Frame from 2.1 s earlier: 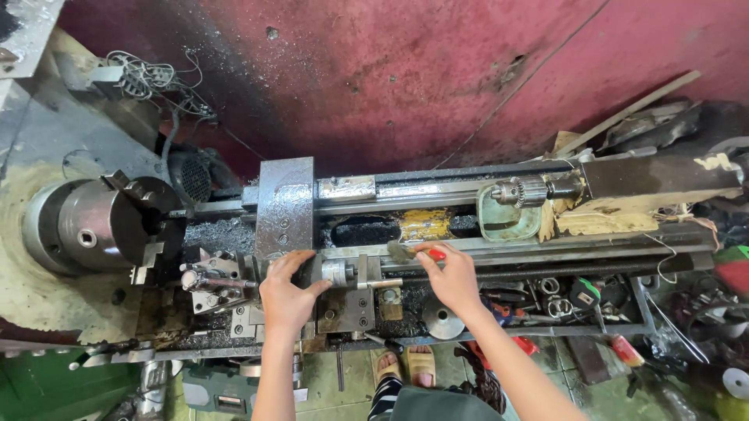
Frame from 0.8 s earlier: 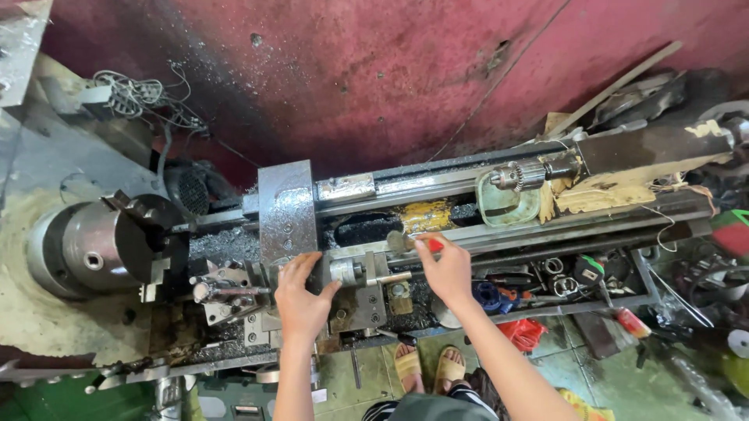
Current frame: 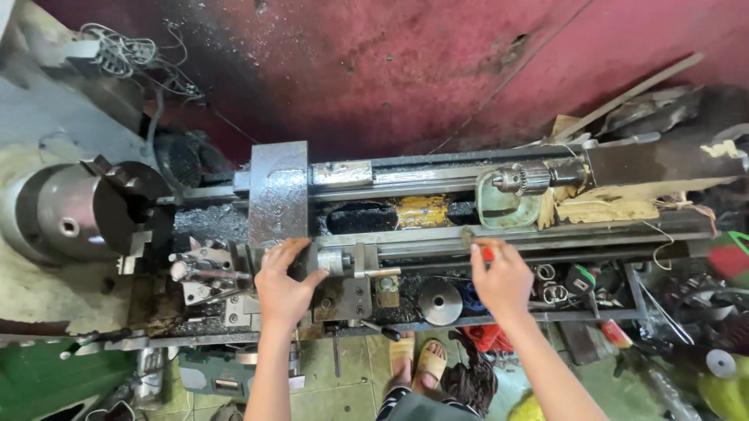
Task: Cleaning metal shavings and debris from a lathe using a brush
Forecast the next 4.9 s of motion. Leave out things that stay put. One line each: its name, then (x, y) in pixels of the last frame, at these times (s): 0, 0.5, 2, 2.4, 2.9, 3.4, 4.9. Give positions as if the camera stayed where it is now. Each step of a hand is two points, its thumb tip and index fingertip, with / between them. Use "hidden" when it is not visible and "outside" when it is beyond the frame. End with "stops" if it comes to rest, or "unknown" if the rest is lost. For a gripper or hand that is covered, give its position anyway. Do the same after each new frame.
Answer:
small red-handled paintbrush: (477, 246) (413, 236) (487, 244) (446, 249) (377, 233) (476, 235) (411, 242)
right hand: (472, 245)/(475, 243) (411, 236)/(407, 235) (488, 246)/(488, 245) (443, 251)/(444, 247) (383, 232)/(377, 232) (480, 238)/(477, 234) (413, 242)/(408, 240)

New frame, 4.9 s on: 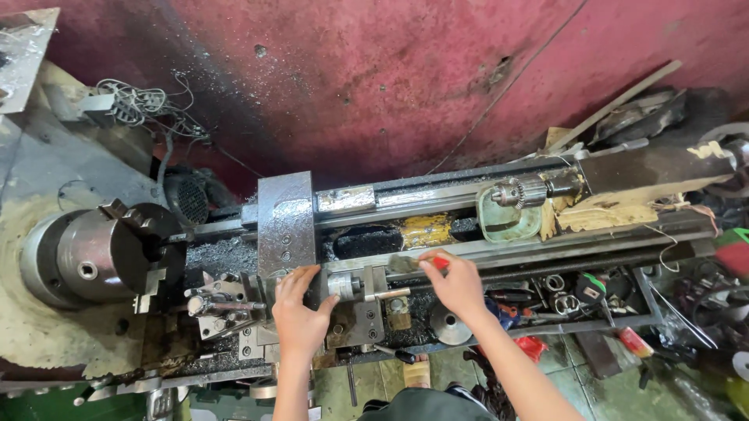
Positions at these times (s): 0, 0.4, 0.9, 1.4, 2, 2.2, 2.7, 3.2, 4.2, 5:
small red-handled paintbrush: (419, 263) (485, 248) (412, 257) (390, 254) (416, 266) (436, 260) (515, 256) (441, 267) (496, 256) (399, 249)
right hand: (421, 263)/(416, 261) (489, 247)/(487, 247) (410, 258)/(409, 257) (391, 251)/(388, 250) (414, 266)/(410, 265) (437, 265)/(431, 262) (520, 264)/(513, 257) (438, 272)/(434, 266) (496, 258)/(494, 252) (403, 250)/(398, 248)

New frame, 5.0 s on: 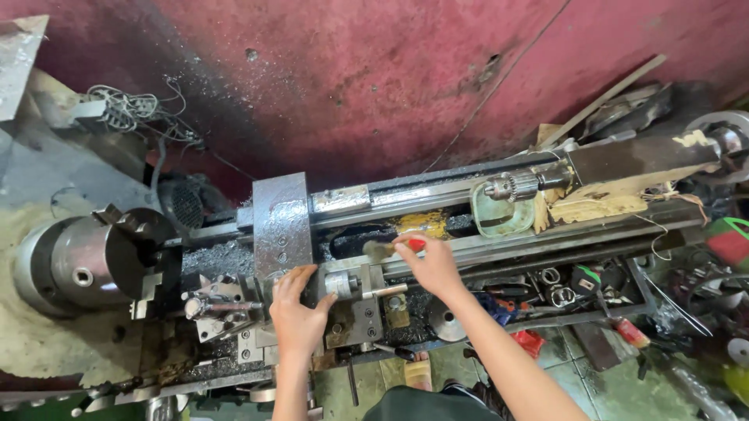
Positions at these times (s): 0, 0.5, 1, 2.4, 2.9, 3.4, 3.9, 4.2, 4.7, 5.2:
small red-handled paintbrush: (394, 247) (428, 255) (492, 255) (466, 260) (387, 254) (485, 248) (426, 262) (380, 251) (463, 246) (443, 258)
right hand: (398, 247)/(393, 246) (434, 251)/(428, 252) (491, 256)/(490, 250) (461, 264)/(463, 258) (393, 255)/(385, 253) (489, 251)/(484, 245) (423, 265)/(423, 264) (385, 249)/(378, 250) (466, 245)/(466, 243) (446, 261)/(441, 256)

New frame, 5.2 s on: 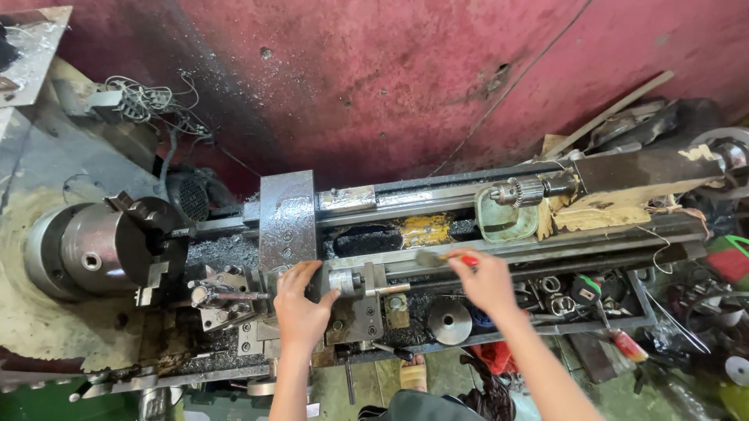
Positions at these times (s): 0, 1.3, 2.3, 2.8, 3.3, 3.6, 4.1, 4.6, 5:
small red-handled paintbrush: (447, 258) (509, 261) (442, 250) (427, 248) (416, 252) (480, 250) (484, 262) (414, 256) (482, 242)
right hand: (450, 261)/(445, 256) (510, 267)/(502, 258) (447, 245)/(443, 249) (429, 251)/(424, 248) (420, 248)/(416, 248) (483, 251)/(476, 250) (478, 266)/(478, 262) (412, 254)/(408, 257) (483, 241)/(481, 241)

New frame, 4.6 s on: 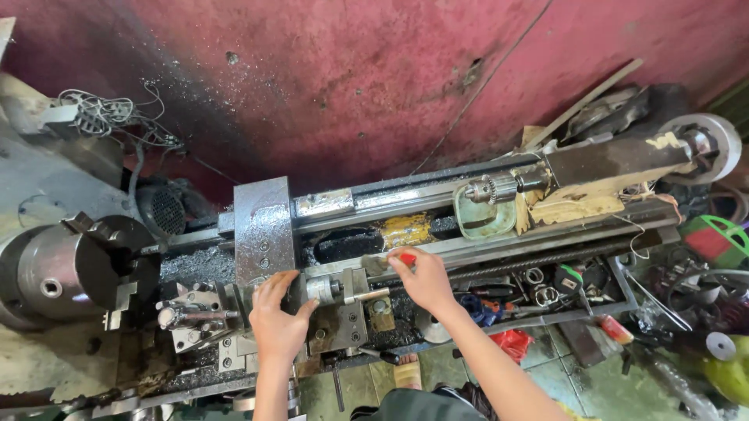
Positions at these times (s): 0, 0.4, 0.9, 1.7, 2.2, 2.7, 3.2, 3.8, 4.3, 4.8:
small red-handled paintbrush: (392, 260) (460, 241) (414, 260) (451, 245) (394, 269) (468, 258) (444, 265) (411, 267) (477, 260) (472, 261)
right hand: (390, 258)/(386, 261) (461, 240)/(459, 240) (414, 261)/(413, 260) (452, 245)/(451, 242) (396, 269)/(393, 266) (471, 260)/(468, 256) (439, 270)/(441, 263) (414, 270)/(409, 266) (477, 264)/(475, 260) (473, 267)/(469, 261)

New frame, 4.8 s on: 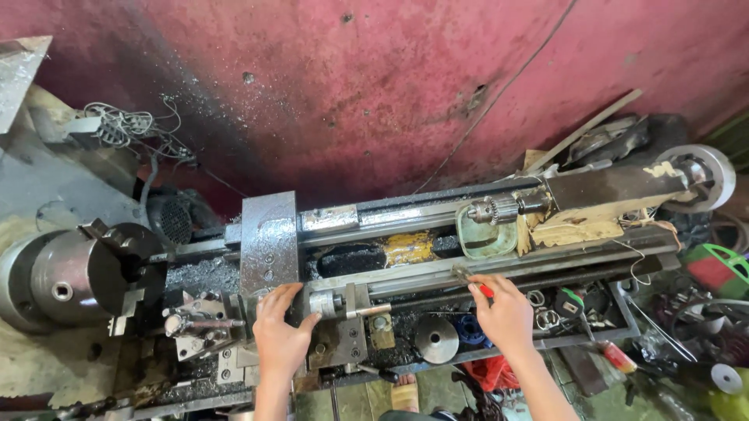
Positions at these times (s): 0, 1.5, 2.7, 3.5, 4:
small red-handled paintbrush: (473, 281) (475, 296) (462, 311) (548, 300) (405, 297)
right hand: (474, 286)/(470, 281) (475, 302)/(474, 294) (461, 320)/(461, 315) (554, 305)/(553, 306) (410, 302)/(408, 296)

